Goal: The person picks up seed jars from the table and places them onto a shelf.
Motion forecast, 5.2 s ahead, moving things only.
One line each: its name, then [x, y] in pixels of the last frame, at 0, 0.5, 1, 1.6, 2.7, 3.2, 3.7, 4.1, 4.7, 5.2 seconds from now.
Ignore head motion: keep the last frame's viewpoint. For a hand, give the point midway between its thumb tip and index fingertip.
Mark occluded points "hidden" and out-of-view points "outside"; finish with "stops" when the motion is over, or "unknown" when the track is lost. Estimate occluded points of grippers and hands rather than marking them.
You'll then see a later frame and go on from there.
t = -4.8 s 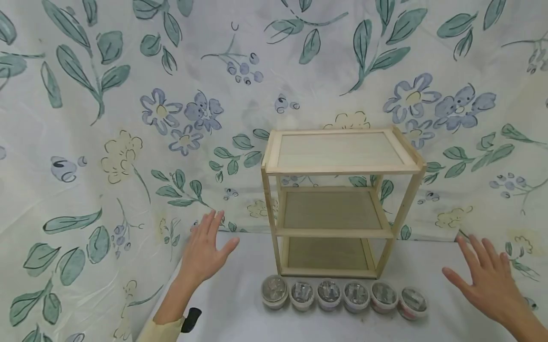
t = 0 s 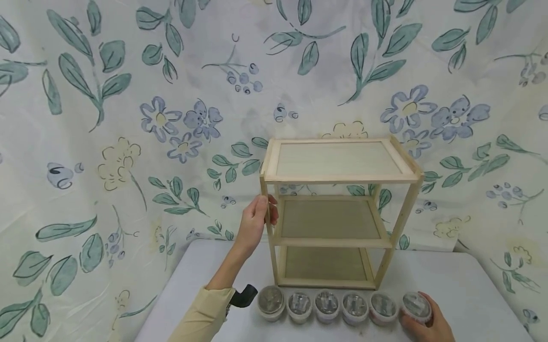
clear seed jar with red label: [415, 309] [428, 293] [437, 266] [454, 242] [479, 173] [453, 144] [387, 132] [331, 142] [293, 146] [292, 148]
right hand: [394, 300] [408, 282] [415, 257] [432, 232] [452, 164] [426, 137] [365, 128] [310, 136] [274, 141] [274, 144]

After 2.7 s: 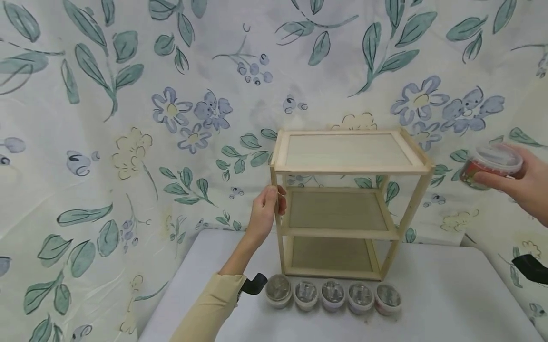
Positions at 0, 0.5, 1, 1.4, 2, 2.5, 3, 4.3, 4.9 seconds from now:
clear seed jar with red label: [491, 166] [466, 137] [398, 125] [341, 134] [303, 138] stops
right hand: [464, 157] [438, 129] [375, 120] [320, 129] [284, 133] [283, 136] [283, 138] [315, 140] [361, 139]

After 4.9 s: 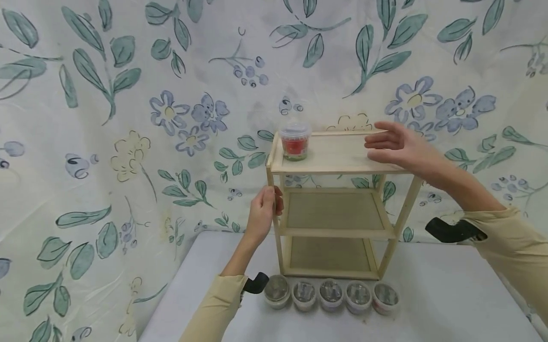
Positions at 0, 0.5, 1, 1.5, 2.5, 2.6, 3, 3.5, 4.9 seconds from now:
clear seed jar with red label: [385, 299] [385, 299] [385, 299] [385, 299] [386, 297] [386, 296] [387, 297] [387, 297] [395, 250]
right hand: [355, 140] [410, 162] [415, 225] [392, 287] [366, 289] [365, 290] [365, 290] [366, 291] [372, 245]

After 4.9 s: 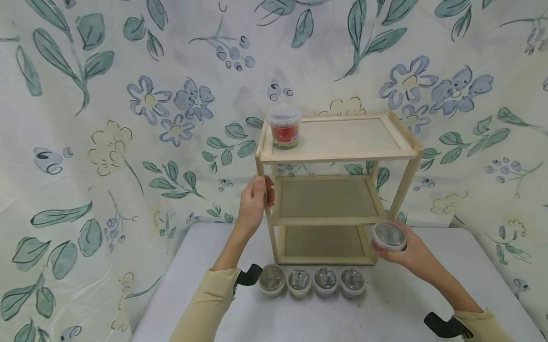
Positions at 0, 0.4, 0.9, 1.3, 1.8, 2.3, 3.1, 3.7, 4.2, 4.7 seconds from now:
clear seed jar with red label: [388, 239] [399, 224] [403, 207] [409, 181] [411, 122] [394, 113] [381, 122] stops
right hand: [364, 234] [374, 220] [379, 202] [384, 178] [382, 123] [366, 113] [361, 116] [361, 114] [362, 111] [368, 109]

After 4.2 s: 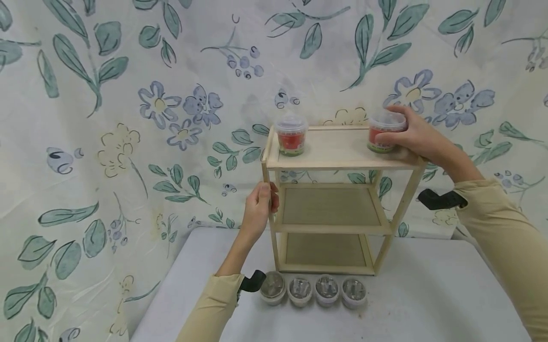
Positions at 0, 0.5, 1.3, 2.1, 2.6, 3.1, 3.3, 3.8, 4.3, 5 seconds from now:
right hand: [367, 120] [373, 119] [434, 156] [387, 267] [362, 290] [349, 290] [343, 288] [336, 286] stops

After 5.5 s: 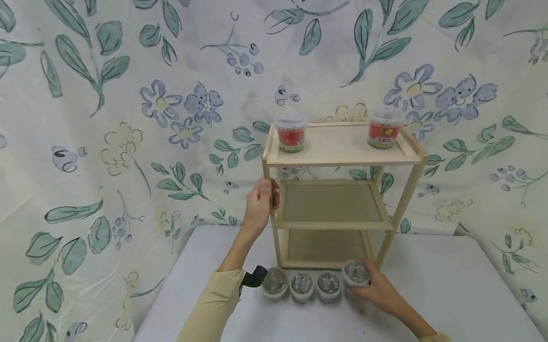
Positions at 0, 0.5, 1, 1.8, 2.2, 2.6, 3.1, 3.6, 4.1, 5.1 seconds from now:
clear seed jar with purple label: [356, 276] [350, 256] [350, 222] [315, 197] [304, 197] [294, 196] stops
right hand: [337, 270] [330, 252] [331, 218] [297, 193] [289, 194] [280, 193] [280, 194] [282, 195] [300, 199] [341, 236]

